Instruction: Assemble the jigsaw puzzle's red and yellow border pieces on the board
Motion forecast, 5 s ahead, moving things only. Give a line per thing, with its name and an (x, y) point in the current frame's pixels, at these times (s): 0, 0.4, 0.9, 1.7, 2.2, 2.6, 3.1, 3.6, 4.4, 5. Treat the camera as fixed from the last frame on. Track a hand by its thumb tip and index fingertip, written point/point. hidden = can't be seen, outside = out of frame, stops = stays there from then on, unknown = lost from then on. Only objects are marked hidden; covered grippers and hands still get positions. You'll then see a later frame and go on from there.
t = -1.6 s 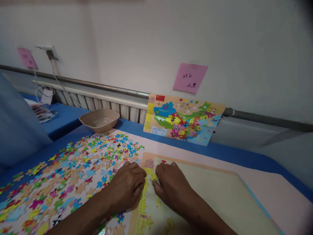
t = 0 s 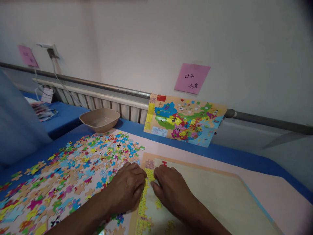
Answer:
right hand: (155, 183)/(157, 183) (154, 183)/(157, 181) (154, 184)/(155, 181) (154, 183)/(153, 184) (153, 184)/(153, 183) (153, 185)/(152, 183) (178, 194)/(176, 194) (181, 231)/(174, 226) (178, 225)/(177, 220) (175, 227)/(171, 218)

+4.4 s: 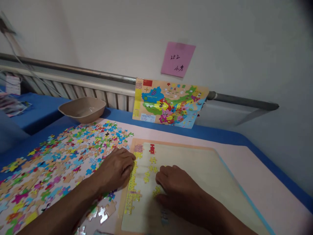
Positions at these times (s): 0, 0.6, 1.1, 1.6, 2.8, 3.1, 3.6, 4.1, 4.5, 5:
yellow puzzle piece: hidden hidden hidden hidden hidden hidden (152, 172) (148, 168) (149, 166) hidden
right hand: (162, 191)/(162, 187) (160, 193)/(157, 187) (156, 186)/(154, 181) (153, 175)/(149, 171) (156, 177)/(153, 176) (155, 177)/(153, 175) (155, 174)/(155, 176) (154, 170)/(154, 171) (154, 167)/(154, 169) (170, 180)/(166, 183)

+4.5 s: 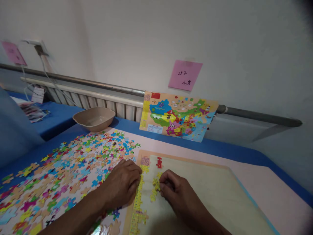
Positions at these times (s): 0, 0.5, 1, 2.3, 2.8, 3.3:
yellow puzzle piece: (156, 183) hidden hidden hidden hidden (170, 187)
left hand: (137, 179)/(136, 186) (138, 178)/(137, 186) (136, 178)/(136, 185) (136, 175)/(135, 182) (132, 163)/(135, 167) (108, 136)/(114, 137)
right hand: (162, 185)/(162, 188) (180, 203)/(176, 206) (172, 187)/(172, 191) (167, 181)/(167, 186) (161, 189)/(157, 195) (174, 173)/(171, 176)

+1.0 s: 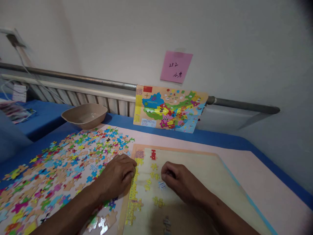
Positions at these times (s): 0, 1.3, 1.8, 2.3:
left hand: (131, 170)/(131, 176) (130, 168)/(129, 174) (125, 157)/(129, 160) (98, 131)/(104, 132)
right hand: (165, 175)/(165, 179) (160, 171)/(160, 175) (155, 178)/(152, 184) (166, 163)/(163, 166)

